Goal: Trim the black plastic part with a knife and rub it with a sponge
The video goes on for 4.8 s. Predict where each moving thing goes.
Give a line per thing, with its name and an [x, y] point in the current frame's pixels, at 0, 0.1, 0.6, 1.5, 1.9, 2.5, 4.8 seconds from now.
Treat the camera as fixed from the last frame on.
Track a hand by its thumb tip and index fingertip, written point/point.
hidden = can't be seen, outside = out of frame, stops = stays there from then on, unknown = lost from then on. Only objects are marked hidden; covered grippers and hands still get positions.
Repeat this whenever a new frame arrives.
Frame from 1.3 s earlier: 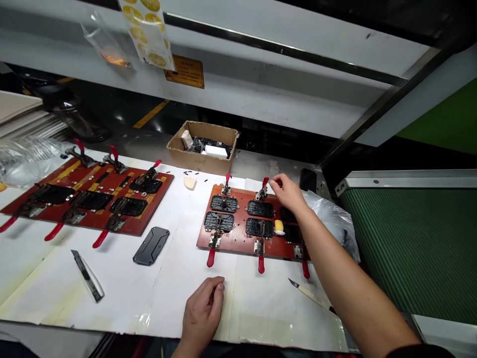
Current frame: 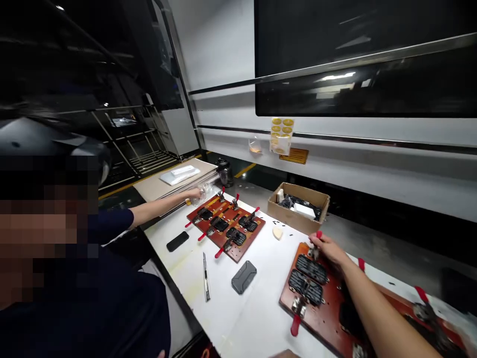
black plastic part: [312, 268] [312, 268] [307, 266] outside outside outside outside
right hand: [306, 233]/[303, 241] [309, 235]/[307, 240] [317, 277]/[320, 282] outside outside outside outside

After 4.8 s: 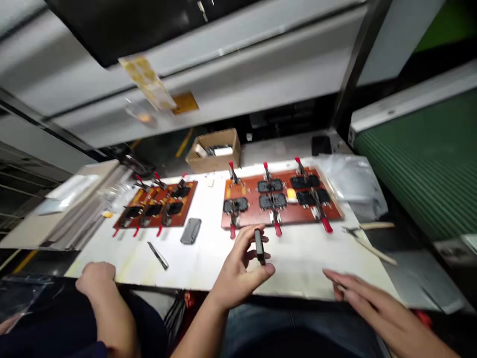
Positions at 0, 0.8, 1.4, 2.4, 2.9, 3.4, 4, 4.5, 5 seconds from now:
black plastic part: [259, 247] [275, 283] [275, 285] [277, 273] [272, 278] [274, 281] [297, 313] [281, 299] [266, 286]
craft knife with cream handle: [340, 287] [288, 299] [287, 299] [306, 290] [294, 279] [288, 290] hidden hidden [339, 248]
left hand: [270, 264]/[260, 225] [287, 304]/[281, 267] [287, 308]/[279, 269] [270, 268]/[266, 254] [281, 296]/[274, 261] [282, 299]/[277, 265] [287, 320]/[292, 283] unknown
right hand: [340, 302]/[322, 280] [302, 311]/[282, 293] [300, 309]/[281, 292] [290, 294]/[290, 282] [301, 288]/[285, 270] [297, 302]/[282, 289] unknown

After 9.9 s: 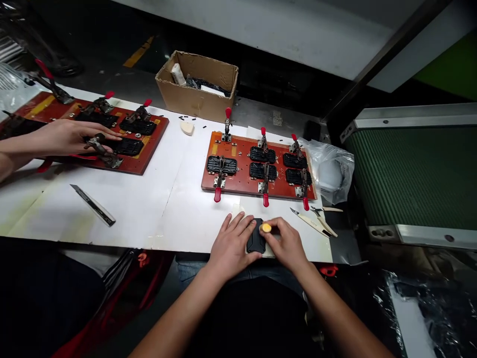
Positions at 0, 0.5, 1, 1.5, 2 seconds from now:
small yellow and white sponge: [266, 229] [262, 223] [269, 248] [277, 236] [270, 240]
right hand: [264, 231]/[266, 227] [264, 233]/[266, 230] [268, 247]/[266, 243] [272, 236]/[272, 236] [271, 243]/[264, 242]

